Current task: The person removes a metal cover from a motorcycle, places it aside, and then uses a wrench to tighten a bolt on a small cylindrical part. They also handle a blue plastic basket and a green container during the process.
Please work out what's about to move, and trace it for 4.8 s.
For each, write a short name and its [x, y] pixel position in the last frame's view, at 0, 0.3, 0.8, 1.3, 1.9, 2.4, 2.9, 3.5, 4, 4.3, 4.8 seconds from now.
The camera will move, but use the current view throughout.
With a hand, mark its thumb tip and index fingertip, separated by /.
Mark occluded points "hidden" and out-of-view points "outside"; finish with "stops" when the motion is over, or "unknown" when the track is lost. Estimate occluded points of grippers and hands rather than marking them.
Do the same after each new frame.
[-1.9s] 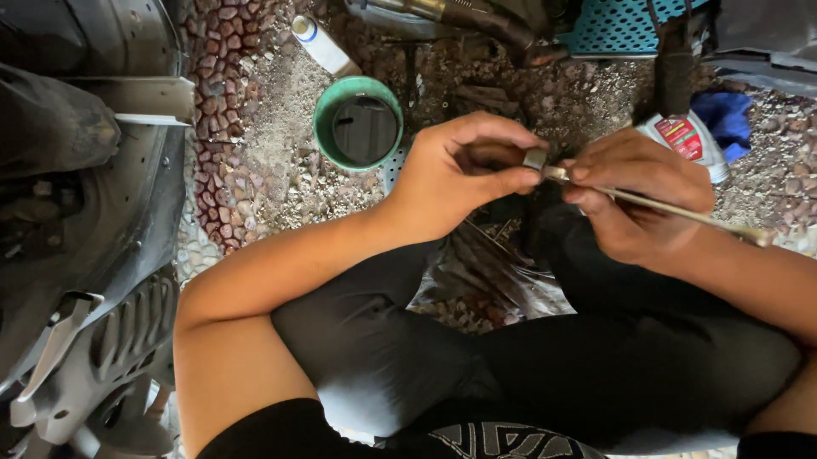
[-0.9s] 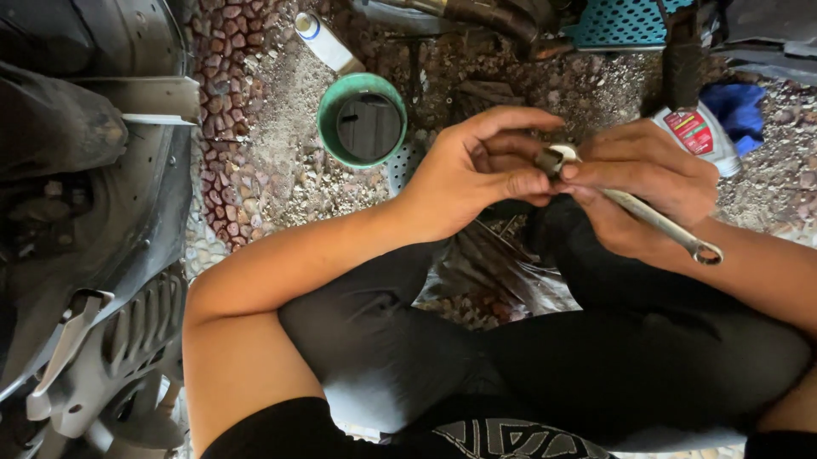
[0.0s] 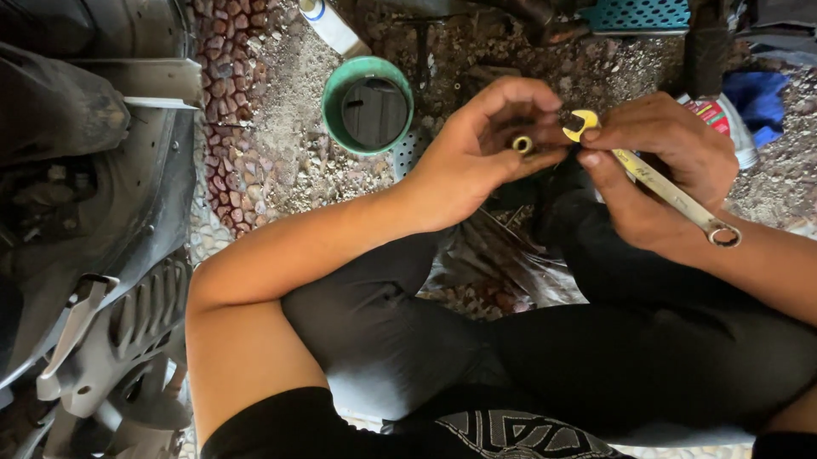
silver combination wrench: [656, 182] [657, 186] [659, 185] [668, 181] [713, 187] [679, 207] [678, 233] [684, 190] [689, 193] [682, 203] [675, 212]
small cylindrical metal part: [522, 144] [543, 139] [558, 138] [548, 136] [560, 151] [555, 147] [561, 150] [554, 135] [556, 150] stops
left hand: [526, 166]/[551, 105] [536, 151]/[530, 112] [543, 159]/[548, 123] [537, 160]/[543, 127] [545, 170]/[563, 139] [545, 165]/[559, 138] [547, 160]/[562, 139] [540, 154]/[552, 122] [542, 166]/[560, 138] [545, 168]/[562, 144] [542, 167]/[560, 145]
right hand: [584, 148]/[599, 136] [598, 156]/[630, 126] [589, 155]/[622, 132] [592, 160]/[611, 134] [652, 177]/[656, 164] [588, 192]/[598, 171] [589, 204]/[604, 188] [593, 176]/[607, 158] [619, 188]/[636, 168] [586, 183]/[598, 168] [581, 183]/[587, 171]

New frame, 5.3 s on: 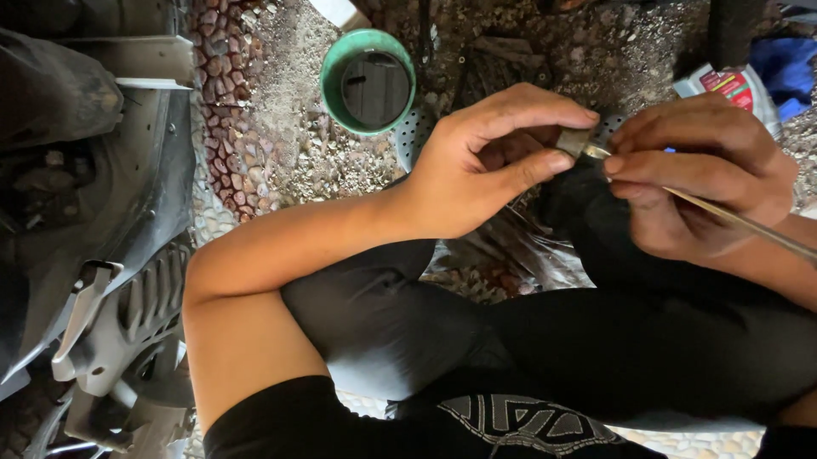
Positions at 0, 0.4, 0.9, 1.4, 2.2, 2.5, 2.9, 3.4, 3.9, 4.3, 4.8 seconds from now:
silver combination wrench: [705, 205] [714, 136] [679, 207] [653, 62] [533, 101] [525, 120] [523, 126] [516, 131] [514, 131] [519, 127] [518, 118]
small cylindrical metal part: [573, 142] [569, 148] [560, 137] [522, 90] hidden hidden hidden hidden hidden hidden hidden
dark green rag: [534, 179] [534, 179] [534, 179] [534, 179] [534, 179] [534, 179] [534, 179] [534, 179] [534, 179] [564, 25] [586, 18]
left hand: [562, 165]/[576, 129] [562, 172]/[574, 124] [548, 137]/[567, 131] [511, 101]/[508, 90] [504, 102]/[505, 88] [504, 134]/[520, 117] [491, 138]/[499, 130] [488, 139]/[499, 129] [482, 140]/[499, 125] [485, 140]/[502, 126] [488, 144]/[495, 136]
right hand: [610, 181]/[621, 166] [624, 161]/[624, 137] [581, 171]/[585, 157] [606, 74]/[601, 74] [548, 131]/[549, 129] [533, 142]/[531, 131] [532, 149]/[536, 137] [529, 149]/[527, 139] [556, 140]/[544, 97] [547, 127]/[547, 98] [558, 74]/[551, 71]

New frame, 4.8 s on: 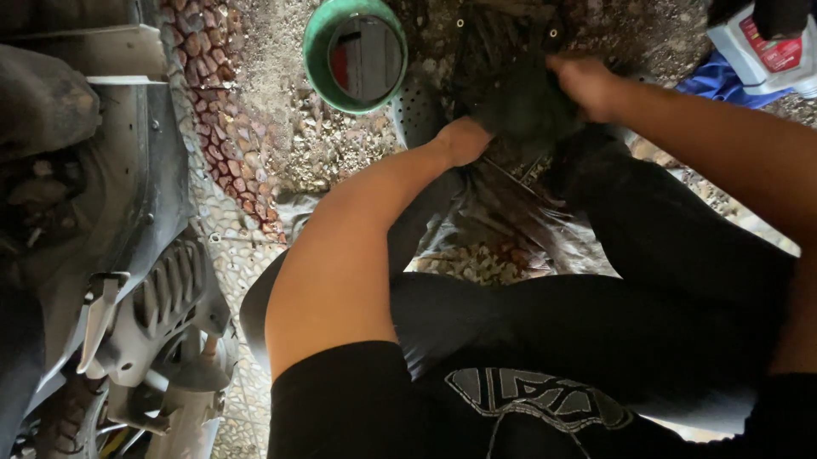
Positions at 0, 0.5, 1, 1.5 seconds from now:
silver combination wrench: [511, 118] [505, 113] [503, 148] [503, 148]
dark green rag: [530, 102] [519, 80] [552, 108] [527, 56]
left hand: [485, 142]/[493, 132] [482, 129]/[487, 113] [514, 54]/[524, 39] outside
right hand: [552, 65]/[545, 61] [536, 58]/[544, 53] [555, 36]/[563, 35] outside

